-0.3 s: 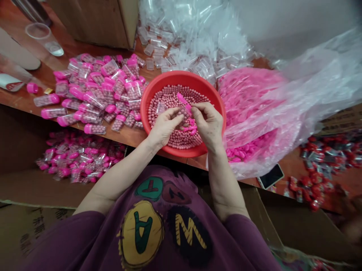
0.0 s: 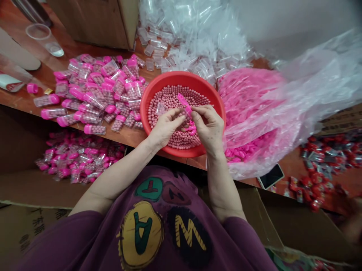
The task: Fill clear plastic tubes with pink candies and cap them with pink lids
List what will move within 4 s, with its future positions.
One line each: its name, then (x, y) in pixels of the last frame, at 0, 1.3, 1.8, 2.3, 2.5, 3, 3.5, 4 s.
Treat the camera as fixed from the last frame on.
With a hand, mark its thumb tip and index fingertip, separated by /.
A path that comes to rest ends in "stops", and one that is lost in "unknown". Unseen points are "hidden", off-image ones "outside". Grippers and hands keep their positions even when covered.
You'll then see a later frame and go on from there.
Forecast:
clear plastic tube: (186, 115) (188, 126) (183, 125) (189, 126) (188, 126) (189, 127) (186, 127) (186, 128)
pink plastic lid: (184, 103) (194, 119) (191, 116) (192, 116) (190, 114) (194, 117) (188, 116) (188, 119)
left hand: (190, 115)/(187, 110) (197, 124)/(192, 123) (191, 112)/(189, 121) (195, 118)/(197, 119) (189, 114)/(194, 117) (193, 114)/(194, 124) (186, 114)/(191, 117) (189, 123)/(192, 122)
right hand: (193, 111)/(189, 110) (206, 102)/(189, 102) (173, 131)/(187, 105) (181, 126)/(189, 105) (179, 129)/(187, 106) (198, 117)/(194, 110) (178, 130)/(186, 111) (180, 129)/(186, 115)

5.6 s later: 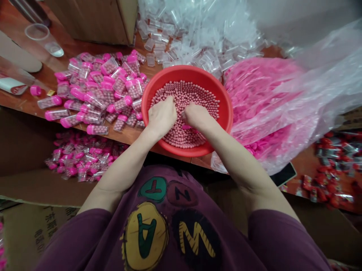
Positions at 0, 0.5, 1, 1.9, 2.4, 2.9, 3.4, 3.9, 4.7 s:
clear plastic tube: hidden (184, 100) (185, 117) (183, 116) (183, 117) (185, 117) (185, 117) (186, 115) (181, 115)
pink plastic lid: hidden hidden hidden (196, 105) (187, 105) (189, 108) (189, 109) (192, 109) (186, 108)
left hand: (175, 106)/(176, 105) (179, 102)/(180, 97) (185, 113)/(191, 106) (185, 111)/(185, 109) (187, 113)/(187, 108) (191, 114)/(189, 111) (189, 113)/(187, 111) (193, 113)/(189, 113) (188, 108)/(185, 107)
right hand: (185, 118)/(186, 114) (175, 103)/(179, 98) (191, 115)/(186, 109) (197, 113)/(195, 114) (199, 116)/(191, 106) (189, 106)/(190, 104) (191, 107)/(185, 110) (193, 111)/(185, 107) (202, 111)/(208, 91)

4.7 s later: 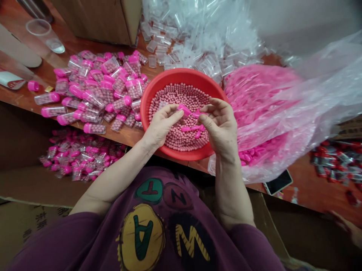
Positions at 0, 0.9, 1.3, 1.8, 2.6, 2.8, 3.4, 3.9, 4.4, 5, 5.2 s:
clear plastic tube: (179, 117) (180, 122) (180, 124) (105, 66) hidden hidden hidden hidden hidden hidden hidden
clear plastic tube: (162, 106) (162, 106) (162, 106) hidden hidden hidden (181, 111) (185, 123) (175, 112) (182, 115) (182, 118)
pink plastic lid: (188, 129) (188, 129) (188, 129) (188, 129) (188, 129) (188, 129) (188, 129) (187, 126) (186, 124) (186, 107) (185, 110)
left hand: (187, 110)/(183, 109) (183, 113)/(182, 112) (187, 114)/(186, 113) (114, 59)/(106, 52) (155, 92)/(158, 90) (154, 93)/(156, 88) (180, 108)/(184, 106) (185, 120)/(190, 116) (177, 101)/(176, 104) (187, 112)/(185, 110) (187, 113)/(186, 112)
right hand: (200, 113)/(207, 94) (177, 122)/(180, 107) (175, 124)/(181, 108) (166, 109)/(165, 110) (180, 106)/(177, 107) (170, 112)/(166, 112) (182, 120)/(182, 104) (185, 128)/(185, 121) (190, 125)/(188, 125) (187, 110)/(186, 104) (188, 110)/(185, 109)

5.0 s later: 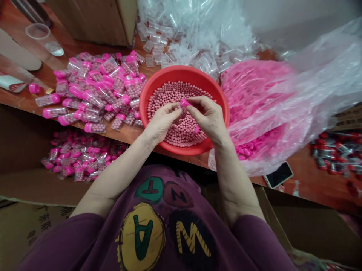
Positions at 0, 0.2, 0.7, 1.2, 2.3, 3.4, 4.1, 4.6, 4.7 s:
clear plastic tube: (181, 111) (181, 114) (176, 114) (180, 117) (184, 115) (182, 118) (181, 121) (114, 66) (108, 66)
pink plastic lid: (184, 103) (184, 106) (180, 108) (183, 110) (188, 110) (187, 112) (183, 111) hidden hidden
left hand: (186, 108)/(184, 107) (185, 109)/(185, 108) (182, 107)/(181, 106) (184, 111)/(184, 108) (191, 112)/(190, 108) (192, 115)/(189, 110) (190, 114)/(186, 108) (123, 77)/(116, 49) (148, 85)/(149, 71)
right hand: (186, 106)/(185, 100) (186, 106)/(184, 106) (184, 112)/(178, 107) (186, 112)/(181, 110) (195, 111)/(190, 113) (196, 111)/(196, 99) (177, 120)/(180, 110) (175, 120)/(170, 113) (171, 124)/(167, 120)

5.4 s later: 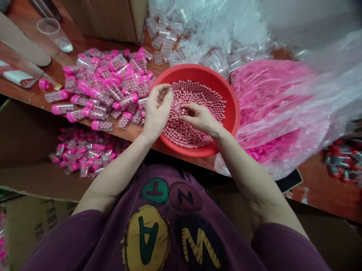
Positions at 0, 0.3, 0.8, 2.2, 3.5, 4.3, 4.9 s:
clear plastic tube: (182, 111) (187, 105) (195, 120) (196, 121) (192, 123) (192, 116) (194, 113)
pink plastic lid: hidden hidden hidden (207, 110) hidden (209, 100) (198, 103)
left hand: (177, 92)/(173, 87) (188, 105)/(189, 101) (195, 120)/(203, 114) (195, 118)/(200, 112) (194, 115)/(200, 113) (189, 117)/(196, 105) (195, 109)/(197, 108)
right hand: (178, 117)/(177, 109) (187, 116)/(187, 107) (196, 124)/(195, 116) (210, 111)/(206, 112) (201, 109)/(199, 108) (207, 96)/(205, 92) (200, 103)/(197, 100)

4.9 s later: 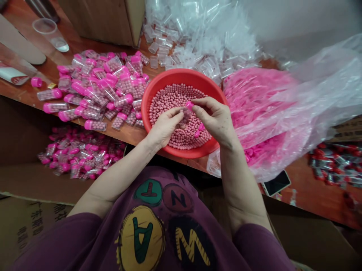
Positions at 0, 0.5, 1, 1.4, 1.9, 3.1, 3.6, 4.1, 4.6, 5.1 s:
clear plastic tube: (186, 114) (183, 116) (182, 118) (182, 118) (185, 122) hidden hidden hidden hidden hidden
pink plastic lid: (189, 105) (185, 107) (184, 109) (186, 111) (187, 112) (120, 80) hidden hidden hidden hidden
pink plastic lid: (199, 131) (199, 131) hidden hidden hidden (200, 130) (191, 142) stops
bunch of empty clear tubes: hidden hidden hidden hidden hidden hidden hidden (194, 66) (190, 89) (183, 124)
left hand: (187, 111)/(189, 110) (189, 111)/(190, 109) (185, 110)/(189, 108) (187, 110)/(188, 109) (190, 114)/(190, 113) (140, 68)/(134, 61) (161, 59)/(164, 58) (202, 59)/(194, 63) unknown
right hand: (191, 105)/(189, 103) (189, 106)/(184, 107) (188, 111)/(181, 110) (191, 116)/(189, 101) (180, 130)/(186, 105) (204, 120)/(199, 116) (224, 83)/(220, 84) (192, 74)/(197, 73) unknown

